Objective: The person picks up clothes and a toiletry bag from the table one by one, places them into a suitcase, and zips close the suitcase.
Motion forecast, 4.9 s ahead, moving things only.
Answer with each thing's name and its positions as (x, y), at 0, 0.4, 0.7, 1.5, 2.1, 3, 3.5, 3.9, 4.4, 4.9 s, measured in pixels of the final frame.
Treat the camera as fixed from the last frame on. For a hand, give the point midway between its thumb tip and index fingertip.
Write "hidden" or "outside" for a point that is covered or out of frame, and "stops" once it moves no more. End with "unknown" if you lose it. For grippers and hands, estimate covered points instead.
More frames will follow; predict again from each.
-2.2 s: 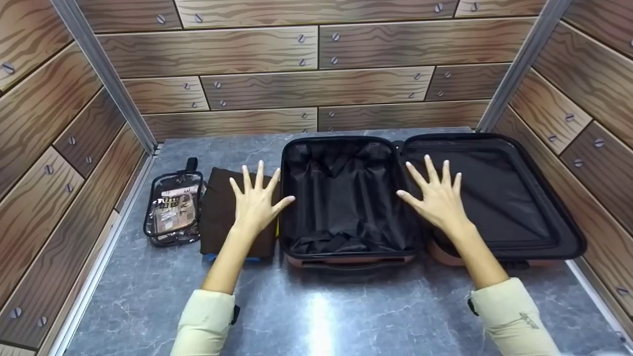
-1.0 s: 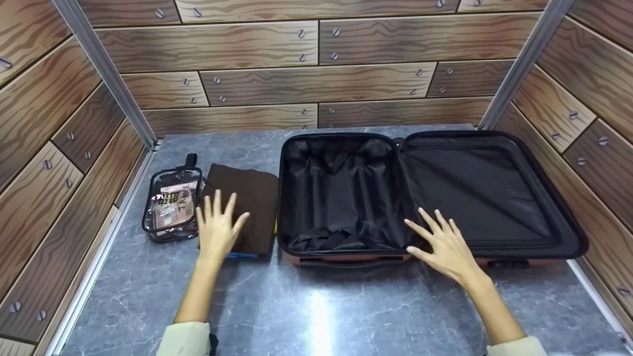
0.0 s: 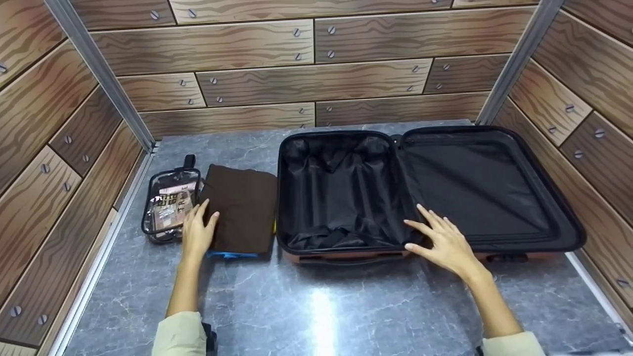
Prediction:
folded dark brown garment: (240, 210) (240, 210) (238, 209) (239, 209) (241, 209) (240, 205) (243, 205) (244, 200) (241, 193) (240, 188)
left hand: (225, 211) (223, 207) (225, 208) (233, 205) (234, 203) (238, 194) (239, 190) (240, 186) (236, 180) (234, 173)

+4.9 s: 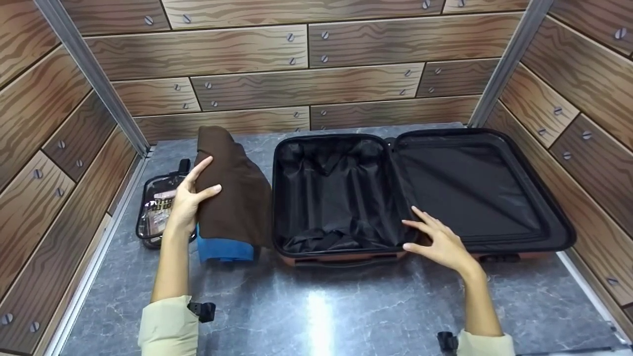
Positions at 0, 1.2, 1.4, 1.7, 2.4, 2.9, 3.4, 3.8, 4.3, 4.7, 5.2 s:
folded dark brown garment: (232, 190) (285, 182) (296, 182) (308, 183) (337, 184) (351, 186) (351, 194) (342, 200) stops
left hand: (229, 177) (282, 163) (293, 164) (307, 164) (335, 167) (352, 169) (348, 178) (333, 190) (326, 197) (324, 199) (316, 188)

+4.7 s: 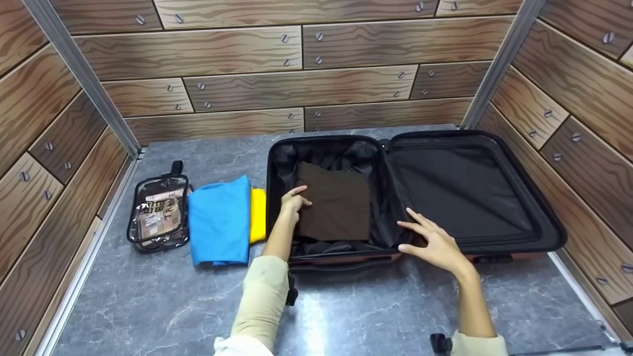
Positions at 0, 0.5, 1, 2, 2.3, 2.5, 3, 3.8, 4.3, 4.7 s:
left hand: (318, 200) (311, 189) (289, 178) (208, 224) (212, 228) (213, 229) (219, 224) (227, 218) (224, 225) (227, 223)

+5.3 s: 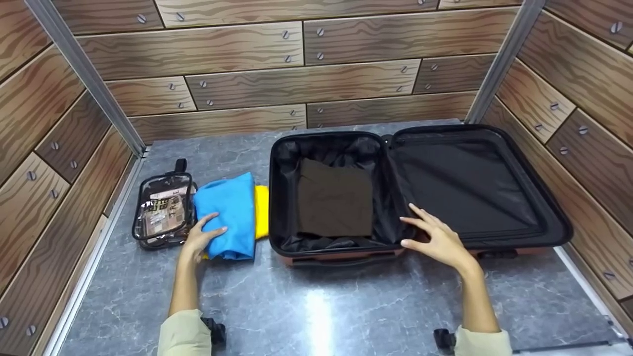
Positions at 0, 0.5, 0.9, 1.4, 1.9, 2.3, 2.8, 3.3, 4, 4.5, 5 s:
folded blue garment: (226, 216) (226, 214) (224, 204) (226, 197) (231, 189) (240, 185) (261, 182) (275, 181) (300, 182) (316, 184) (330, 187)
left hand: (235, 224) (233, 219) (231, 210) (230, 203) (234, 196) (242, 192) (261, 189) (276, 186) (301, 185) (316, 186) (330, 186)

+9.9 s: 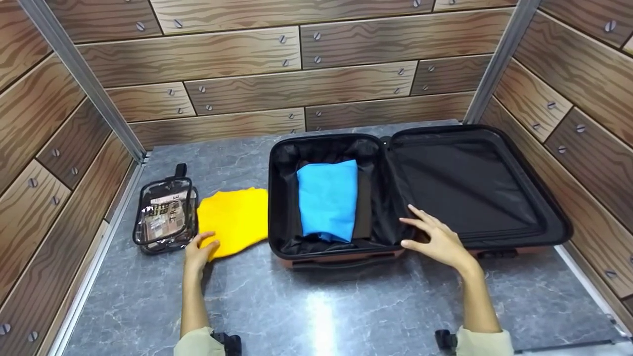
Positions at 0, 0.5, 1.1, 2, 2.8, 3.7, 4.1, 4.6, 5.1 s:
folded yellow garment: (232, 221) (232, 220) (232, 215) (227, 203) (222, 187) (228, 176) (248, 174) (274, 173) (294, 174)
left hand: (229, 241) (231, 231) (229, 223) (229, 206) (224, 190) (228, 179) (247, 178) (272, 176) (292, 175)

